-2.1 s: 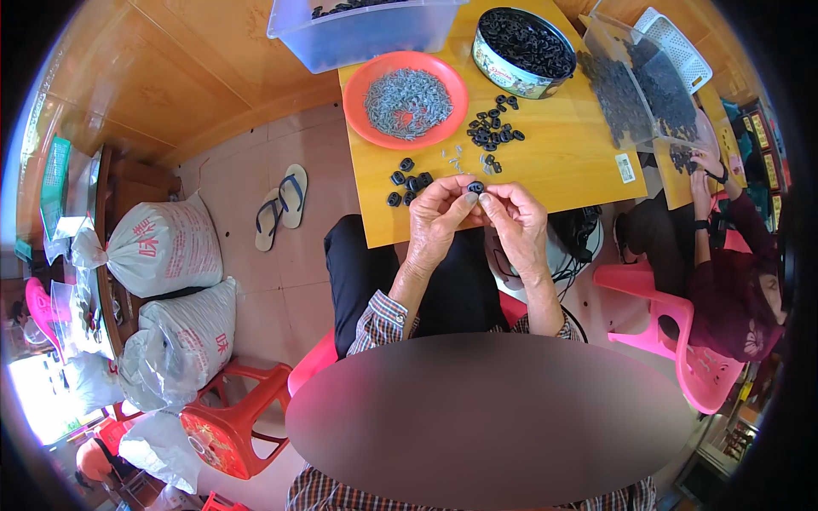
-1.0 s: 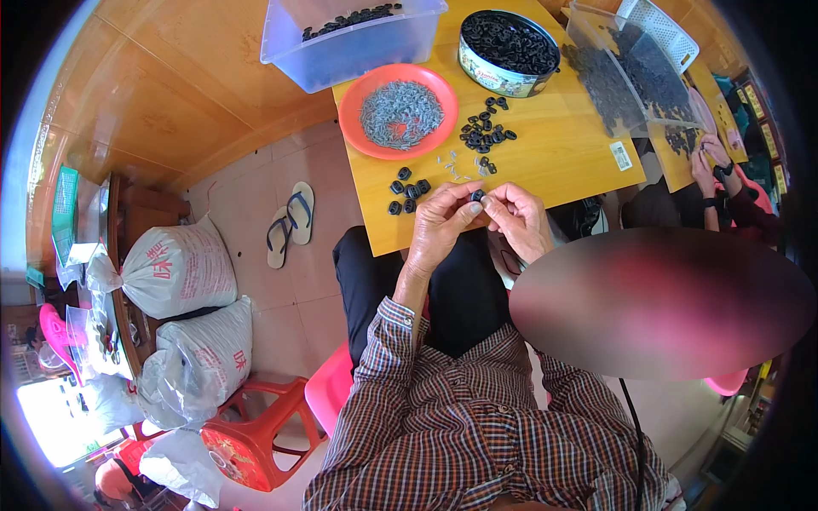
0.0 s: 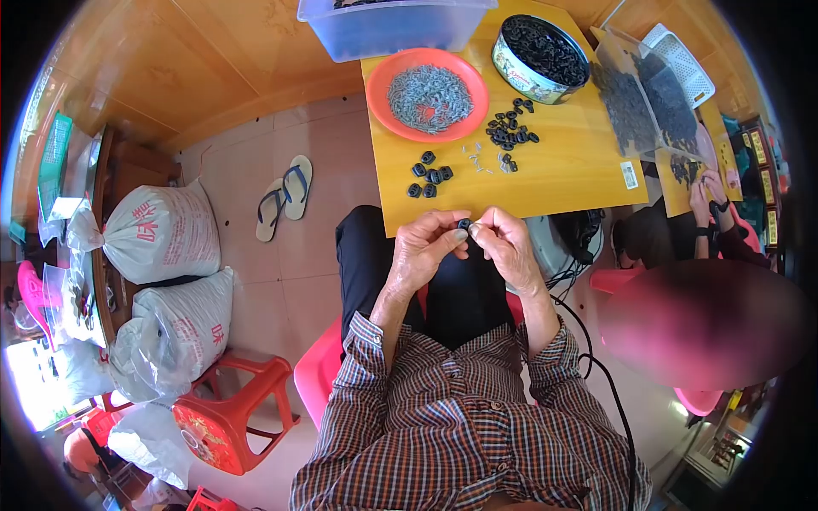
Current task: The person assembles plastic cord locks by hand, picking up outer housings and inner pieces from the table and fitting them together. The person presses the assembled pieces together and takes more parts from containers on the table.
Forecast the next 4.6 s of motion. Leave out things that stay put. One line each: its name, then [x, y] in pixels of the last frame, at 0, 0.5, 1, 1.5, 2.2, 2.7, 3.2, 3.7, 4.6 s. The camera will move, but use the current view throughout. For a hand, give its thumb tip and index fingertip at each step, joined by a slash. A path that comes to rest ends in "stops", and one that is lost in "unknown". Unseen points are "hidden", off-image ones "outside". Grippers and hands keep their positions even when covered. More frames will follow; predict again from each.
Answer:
black plastic cord lock: [464, 225] [456, 212] [444, 192] [445, 191] [445, 191] [445, 191] [445, 191] hidden hidden
black cord lock inner piece: [514, 166] [514, 166] [514, 166] [514, 166] [520, 164] [493, 194] [492, 204] [505, 195] [529, 185]
left hand: [461, 233]/[465, 215] [444, 222]/[448, 206] [434, 332]/[411, 311] outside/[345, 509] [449, 219]/[469, 200] [485, 194]/[486, 185] [483, 201]/[485, 192] [492, 183]/[494, 180] [494, 169]/[498, 163]
right hand: [475, 227]/[483, 235] [466, 214]/[467, 223] [452, 195]/[460, 197] [484, 185]/[490, 186] [521, 170]/[525, 165] [508, 189]/[502, 200] [500, 206]/[497, 195] [515, 200]/[517, 200] [539, 188]/[537, 184]

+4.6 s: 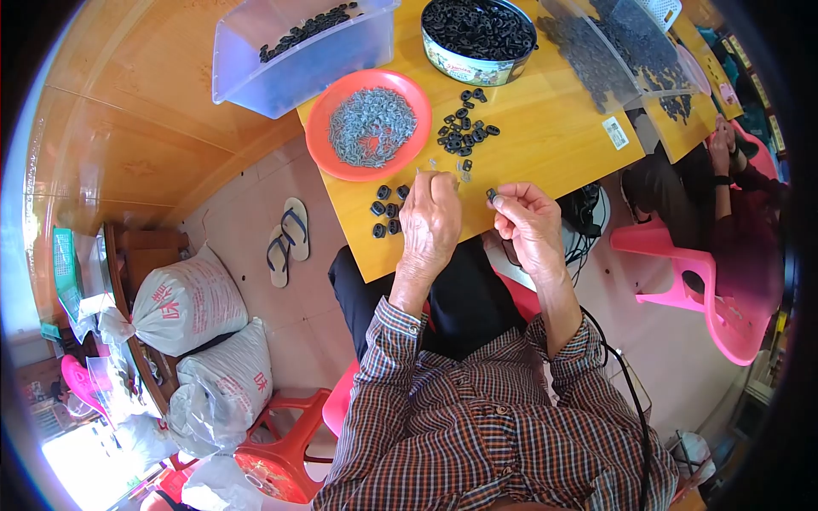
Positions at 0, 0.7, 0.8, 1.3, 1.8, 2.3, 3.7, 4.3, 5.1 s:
black cord lock inner piece: [491, 194] [469, 205] [471, 203] [467, 209] [470, 211] stops
left hand: [448, 189]/[449, 182] [453, 206]/[447, 189] [453, 206]/[447, 190] [457, 210]/[451, 193] [459, 212]/[455, 197] [459, 213]/[456, 201] [460, 207]/[464, 204] stops
right hand: [500, 196]/[499, 191] [481, 205]/[479, 204] [482, 205]/[480, 204] [480, 208]/[477, 215] stops

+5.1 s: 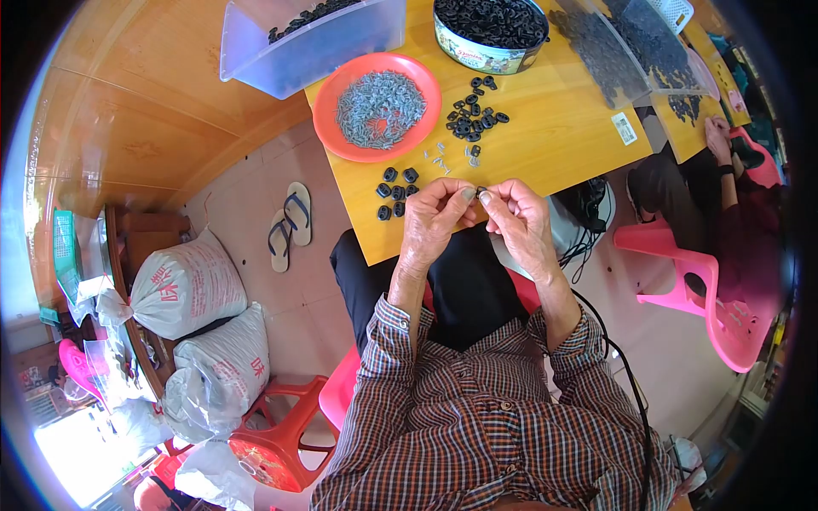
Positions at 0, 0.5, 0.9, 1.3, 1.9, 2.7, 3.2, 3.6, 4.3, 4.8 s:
black cord lock inner piece: [482, 192] [479, 191] [485, 187] [483, 190] [482, 191] [508, 173] [509, 172] [508, 177] [484, 191] [482, 191]
small metal spring: [476, 190] [474, 191] [478, 186] [476, 188] [476, 188] [502, 171] [501, 171] [500, 175] [476, 189] [474, 189]
black cord lock outer housing: hidden hidden hidden hidden hidden hidden hidden [469, 156] [461, 183] [463, 185]
left hand: [467, 190]/[472, 190] [467, 190]/[474, 192] [462, 184]/[472, 186] [467, 187]/[473, 187] [468, 188]/[473, 190] [477, 141]/[474, 133] [476, 134]/[472, 127] [460, 158]/[465, 143] [457, 194]/[459, 171] [461, 196]/[464, 172]
right hand: [486, 197]/[487, 201] [483, 197]/[485, 200] [490, 191]/[489, 199] [487, 194]/[487, 200] [486, 194]/[486, 201] [513, 177]/[510, 186] [513, 177]/[510, 187] [513, 181]/[511, 188] [489, 193]/[491, 200] [486, 194]/[488, 201]

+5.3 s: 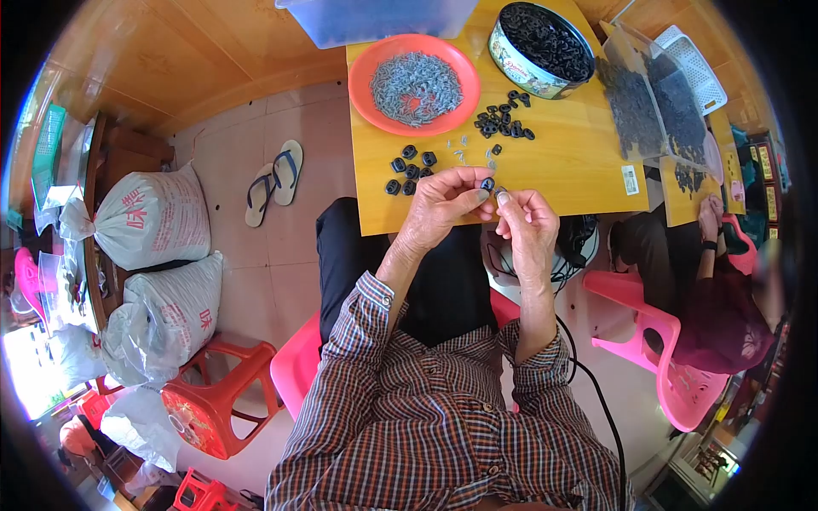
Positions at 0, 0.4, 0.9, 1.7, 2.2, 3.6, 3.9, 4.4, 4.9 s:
black cord lock outer housing: [487, 184] [489, 186] [491, 188] [488, 191] [491, 200] [489, 196] [489, 195] [491, 201] [486, 193]
left hand: [481, 194]/[489, 173] [482, 195]/[489, 175] [483, 195]/[491, 178] [482, 196]/[489, 184] [481, 206]/[493, 194] [483, 205]/[490, 187] [486, 205]/[494, 187] [487, 212]/[497, 193] [480, 203]/[490, 186]

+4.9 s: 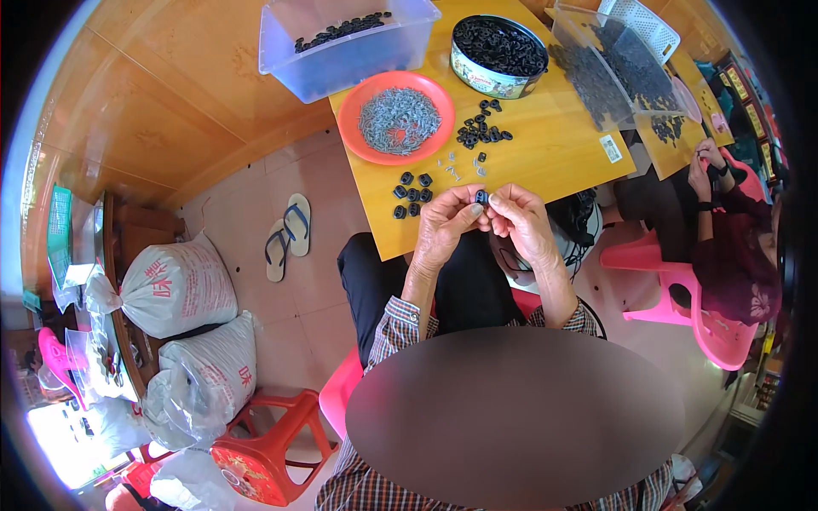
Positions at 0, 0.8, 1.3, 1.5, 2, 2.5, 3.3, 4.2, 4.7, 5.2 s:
black cord lock outer housing: [481, 197] [474, 206] [413, 197] stops
black cord lock inner piece: [482, 156] [482, 156] [482, 156] [482, 156] [482, 156] [482, 169] [482, 192] [501, 186] [503, 186] [494, 188]
left hand: [477, 206]/[482, 189] [475, 215]/[474, 198] [429, 217]/[424, 199] [425, 216]/[419, 194] [476, 173]/[474, 165] [482, 168]/[480, 158] [476, 187]/[482, 196] [458, 189]/[457, 187] [460, 186]/[457, 183] [473, 182]/[472, 184]
right hand: [497, 195]/[495, 208] [485, 205]/[485, 212] [482, 211]/[483, 216] [485, 208]/[486, 214] [501, 194]/[501, 201] [507, 190]/[507, 195] [502, 198]/[496, 185] [506, 189]/[512, 188] [507, 190]/[505, 191] [500, 191]/[497, 192]

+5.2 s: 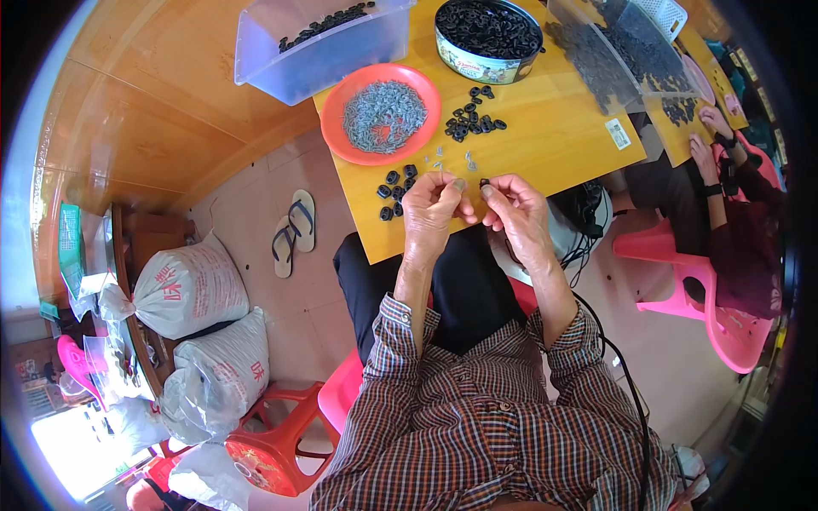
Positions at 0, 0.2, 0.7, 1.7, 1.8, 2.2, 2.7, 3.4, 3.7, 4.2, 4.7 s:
black cord lock inner piece: [484, 184] [482, 185] [476, 187] [468, 191] [466, 193] [460, 196] [457, 195] [458, 195] [459, 194] [458, 194] [463, 199]
small metal spring: [463, 181] [466, 186] [465, 189] [462, 194] [459, 196] [447, 192] [450, 194] [453, 193] [454, 193] [455, 193] [451, 201]
left hand: [458, 181]/[458, 182] [459, 186]/[458, 186] [467, 196]/[467, 190] [455, 200]/[460, 195] [450, 198]/[455, 197] [436, 193]/[448, 198] [437, 193]/[448, 196] [443, 193]/[453, 196] [442, 193]/[452, 197] [443, 194]/[453, 196] [440, 204]/[448, 204]
right hand: [487, 189]/[485, 190] [486, 189]/[483, 192] [482, 191]/[476, 192] [474, 196]/[469, 207] [471, 199]/[466, 208] [464, 199]/[461, 210] [460, 199]/[457, 210] [463, 200]/[459, 204] stops

